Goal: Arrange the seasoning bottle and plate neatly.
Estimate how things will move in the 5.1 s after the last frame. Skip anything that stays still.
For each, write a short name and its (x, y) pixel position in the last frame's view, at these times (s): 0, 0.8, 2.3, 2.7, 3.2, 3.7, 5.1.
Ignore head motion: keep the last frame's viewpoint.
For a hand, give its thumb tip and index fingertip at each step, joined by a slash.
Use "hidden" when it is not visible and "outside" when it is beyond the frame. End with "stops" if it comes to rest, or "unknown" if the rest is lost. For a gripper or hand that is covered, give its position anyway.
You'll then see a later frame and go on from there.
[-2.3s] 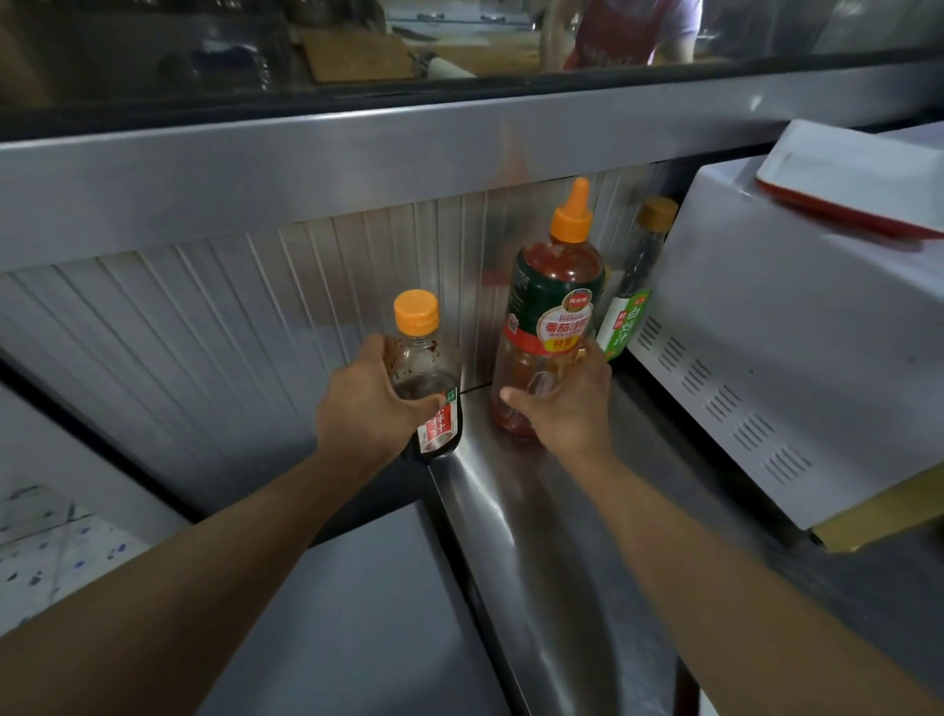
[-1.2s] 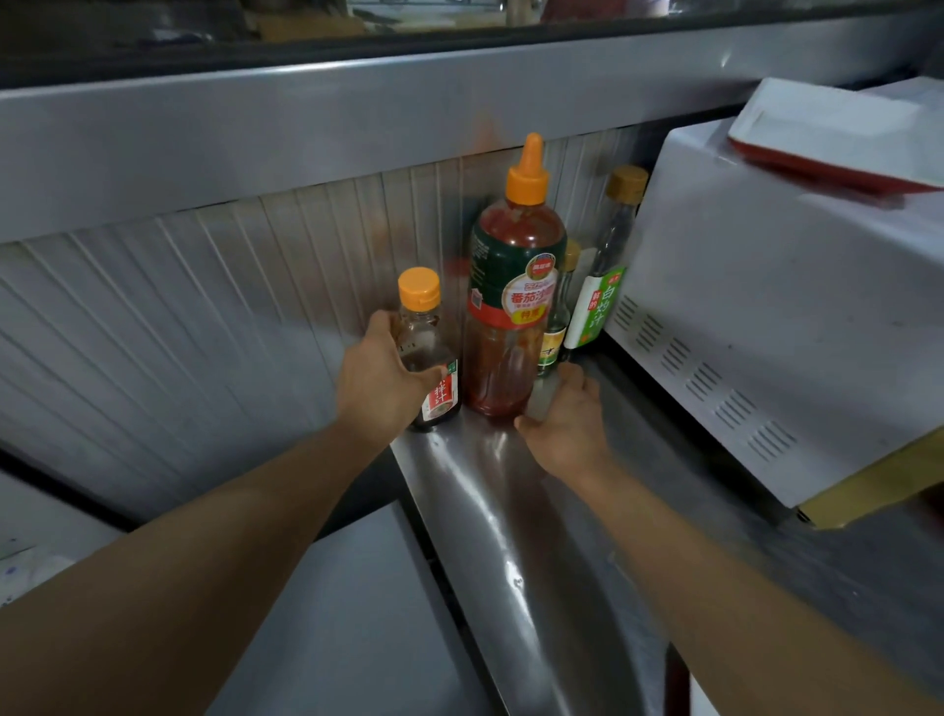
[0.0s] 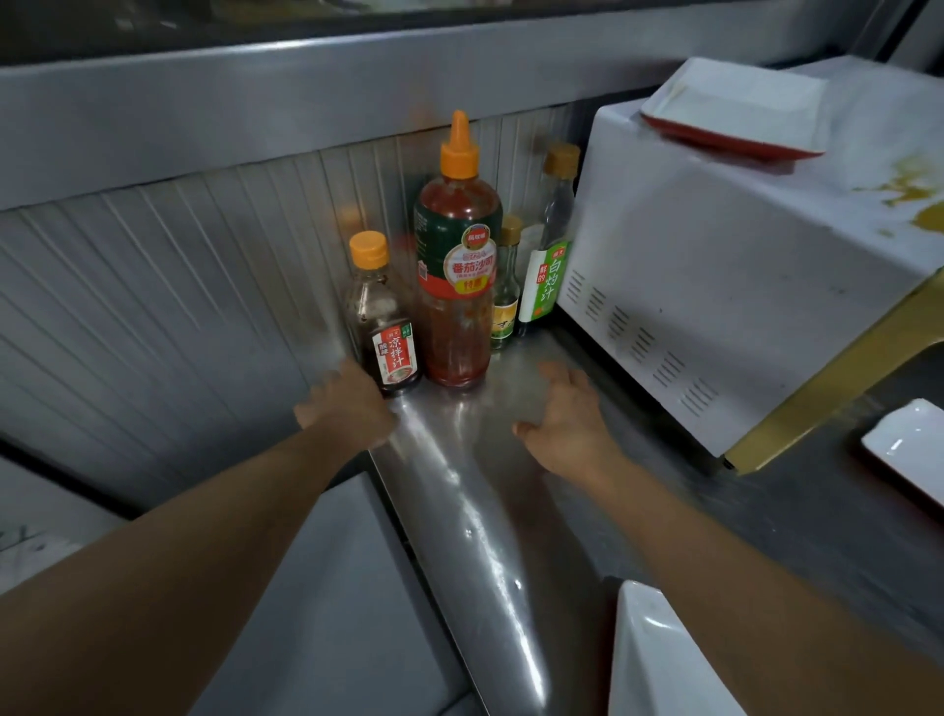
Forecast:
white rectangular plate with red underside: (912, 449) (912, 449) (912, 449) (910, 500) (892, 508) (805, 534) (569, 692)
left hand: (394, 413)/(354, 373) (613, 611)/(535, 487) outside/(893, 432) (876, 449)/(849, 424) (857, 482)/(827, 459) (818, 651)/(789, 639) outside
right hand: (514, 418)/(541, 360) (783, 596)/(790, 478) outside outside outside outside (694, 605)/(652, 583)

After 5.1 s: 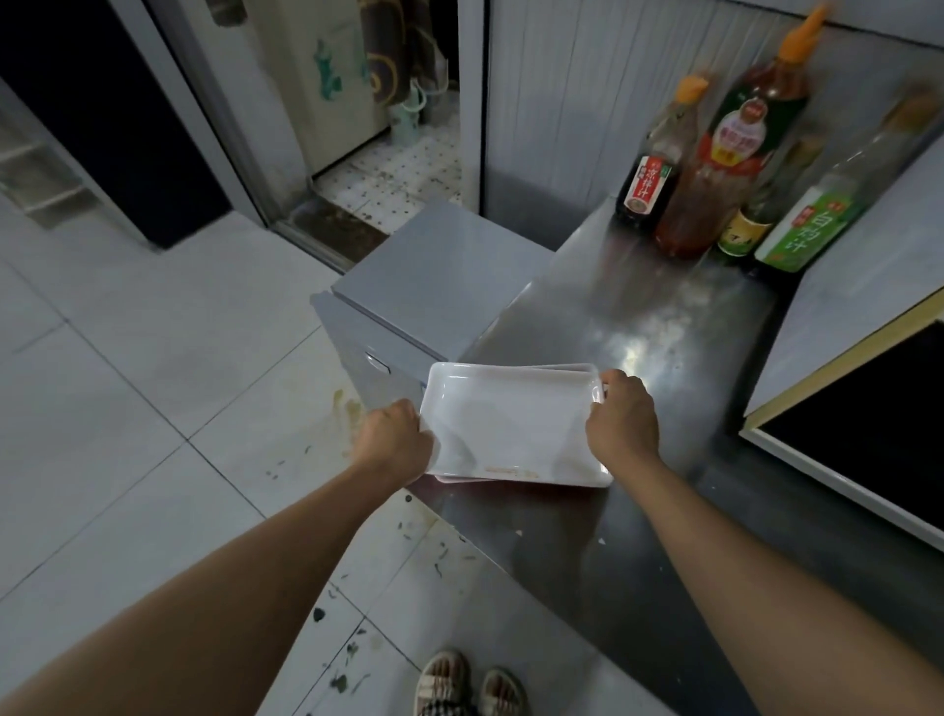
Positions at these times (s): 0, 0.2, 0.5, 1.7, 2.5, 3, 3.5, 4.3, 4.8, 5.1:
white rectangular plate with red underside and orange logo: outside outside outside outside outside outside outside (727, 166) (565, 334) (534, 399)
left hand: (417, 428)/(412, 429) (423, 425)/(419, 426) (432, 431)/(426, 431) (527, 322)/(518, 279) outside outside outside (648, 203)/(630, 182) (462, 407)/(446, 387) (443, 451)/(428, 429)
right hand: (606, 405)/(603, 381) (607, 398)/(607, 371) (605, 390)/(604, 367) (696, 304)/(742, 232) outside outside outside outside (695, 313)/(689, 282) (639, 377)/(629, 354)

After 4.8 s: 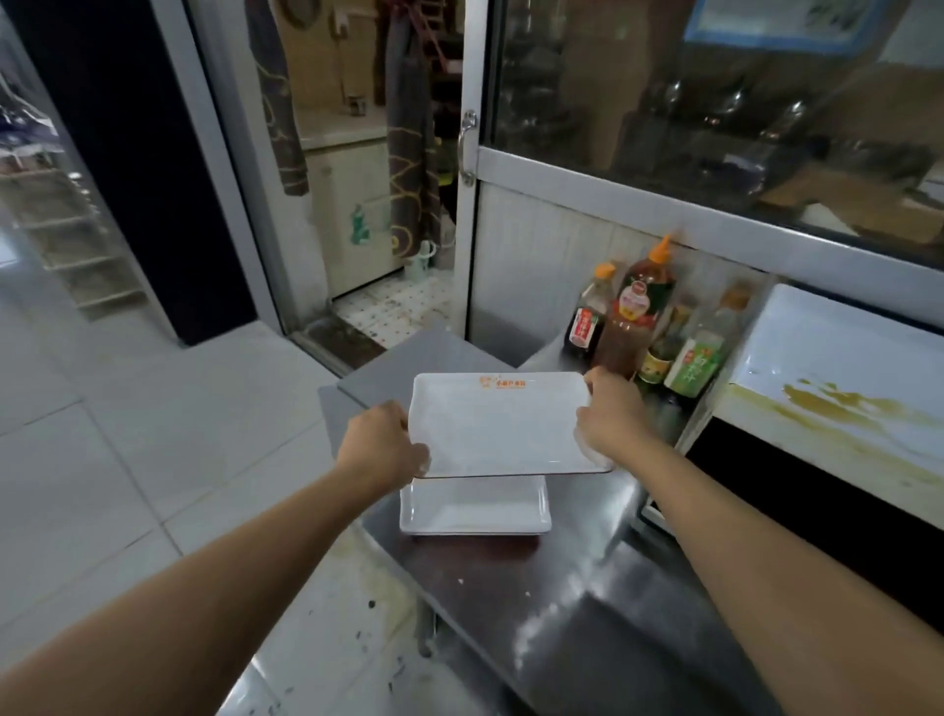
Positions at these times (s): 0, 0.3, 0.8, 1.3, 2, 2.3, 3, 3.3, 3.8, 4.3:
white rectangular plate with red underside: hidden hidden hidden hidden (484, 525) (511, 485) (539, 413) (541, 405) (542, 404) (542, 394)
white rectangular plate with red underside: (475, 505) (475, 505) hidden hidden (480, 527) (506, 487) (538, 417) (543, 409) (543, 406) (544, 391)
white rectangular plate with red underside and orange logo: (506, 424) (485, 476) (477, 493) (474, 490) (480, 478) (510, 438) (553, 378) (557, 374) stops
left hand: (421, 457)/(411, 442) (406, 502)/(397, 486) (411, 510)/(396, 495) (406, 504)/(394, 491) (409, 496)/(408, 504) (435, 455)/(440, 464) (494, 365)/(492, 371) (505, 358)/(504, 364) (512, 360)/(510, 364) (513, 362)/(510, 344)
right hand: (584, 409)/(582, 389) (559, 460)/(553, 443) (542, 482)/(542, 465) (534, 475)/(538, 456) (536, 480)/(547, 455) (564, 446)/(574, 424) (597, 398)/(617, 388) (598, 398)/(617, 389) (598, 401)/(619, 392) (588, 388)/(615, 379)

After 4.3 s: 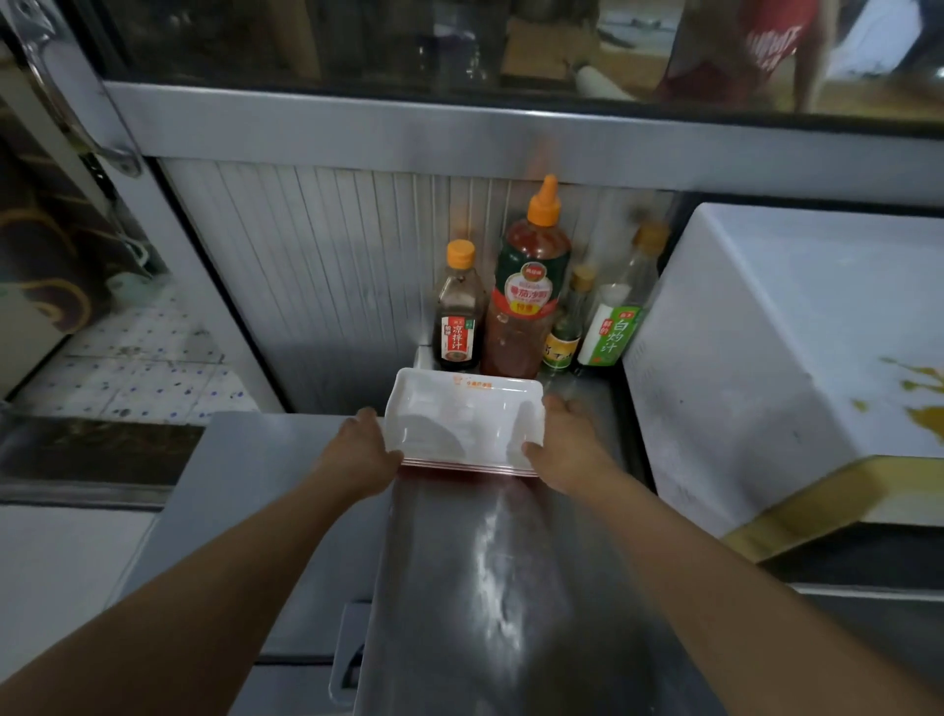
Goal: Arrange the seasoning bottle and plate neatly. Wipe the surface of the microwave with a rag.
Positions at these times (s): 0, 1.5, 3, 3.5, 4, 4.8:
left hand: (399, 449)/(375, 417) outside outside outside outside outside
right hand: (525, 437)/(546, 399) outside outside outside outside outside

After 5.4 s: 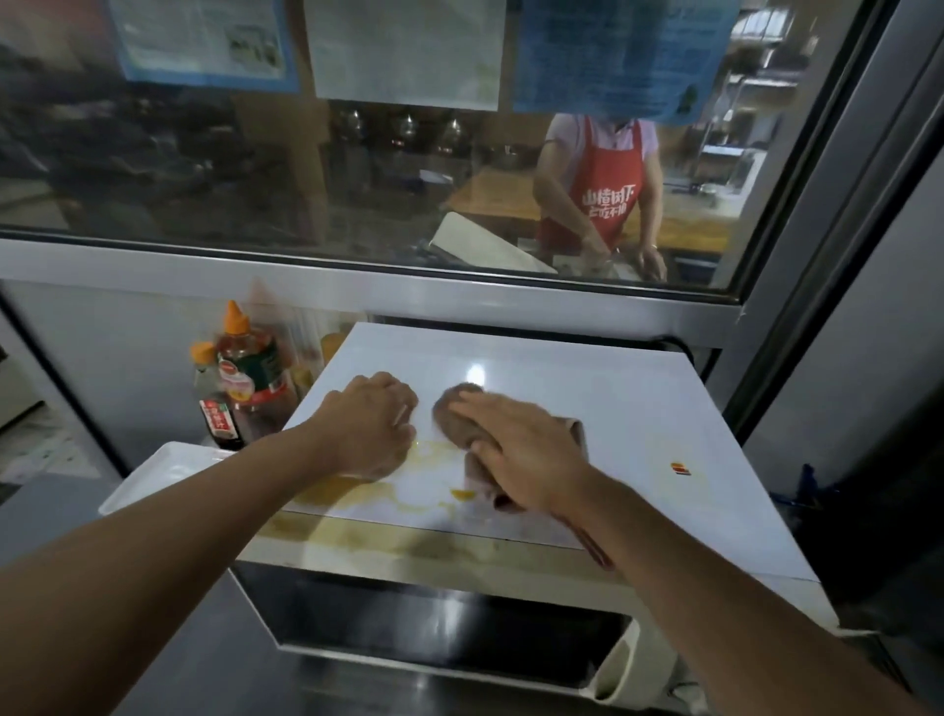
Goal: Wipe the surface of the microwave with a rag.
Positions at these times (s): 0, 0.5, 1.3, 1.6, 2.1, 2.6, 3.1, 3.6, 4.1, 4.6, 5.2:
brown cloth rag: (509, 446) (477, 408) (428, 446) (327, 504) (332, 524) (468, 543) (707, 555) (683, 541) (680, 539) (634, 486) (488, 488)
left hand: (414, 419)/(418, 399) (333, 416)/(357, 397) (219, 496)/(250, 477) (189, 497)/(220, 462) (219, 511)/(241, 449) (332, 514)/(350, 476) (471, 508)/(501, 476) (486, 503)/(509, 476) (567, 488)/(579, 453) (600, 394)/(649, 376) (463, 345)/(450, 363)
right hand: (476, 437)/(452, 400) (458, 399)/(436, 374) (385, 425)/(386, 406) (300, 500)/(295, 450) (308, 541)/(306, 473) (412, 554)/(429, 492) (631, 534)/(634, 487) (630, 519)/(630, 456) (725, 495)/(731, 498) (729, 361)/(719, 349) (599, 479)/(630, 357)

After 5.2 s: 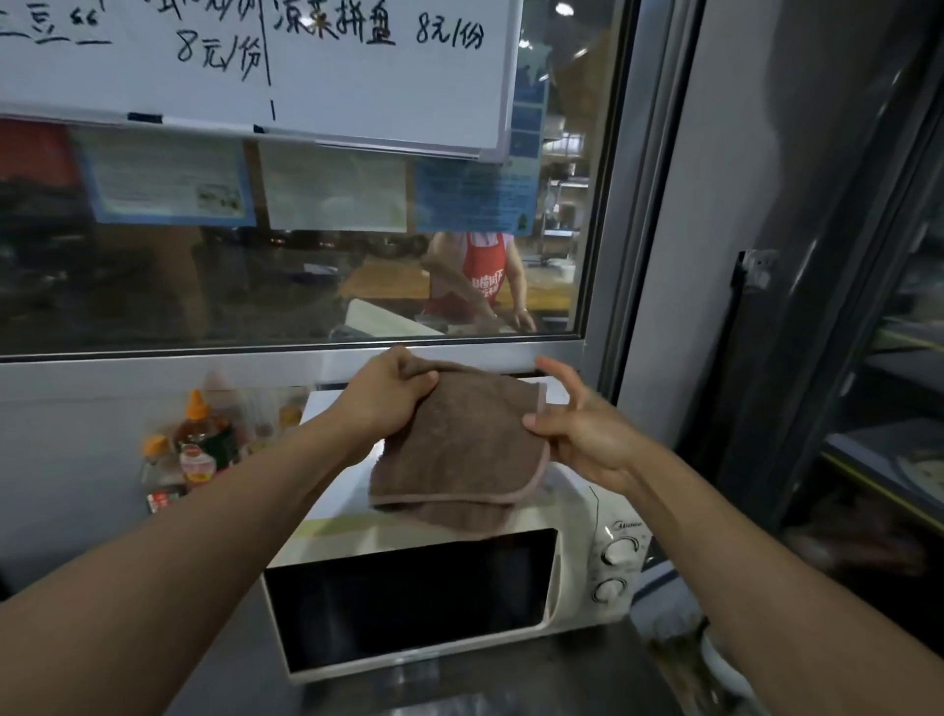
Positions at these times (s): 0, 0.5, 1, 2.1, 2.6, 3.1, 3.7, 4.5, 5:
brown cloth rag: (463, 446) (535, 458) (583, 424) (550, 403) (543, 395) (553, 412) (453, 406) (430, 410) (468, 403)
left hand: (436, 369)/(433, 378) (506, 443)/(510, 425) (569, 421)/(555, 415) (479, 403)/(475, 388) (479, 402)/(476, 388) (465, 407)/(466, 390) (420, 414)/(415, 397) (385, 420)/(381, 403) (324, 431)/(333, 415)
right hand: (519, 425)/(521, 363) (573, 441)/(572, 430) (584, 377)/(595, 375) (559, 385)/(561, 382) (554, 369)/(550, 375) (554, 390)/(534, 374) (455, 382)/(444, 379) (430, 388)/(417, 382) (462, 389)/(449, 383)

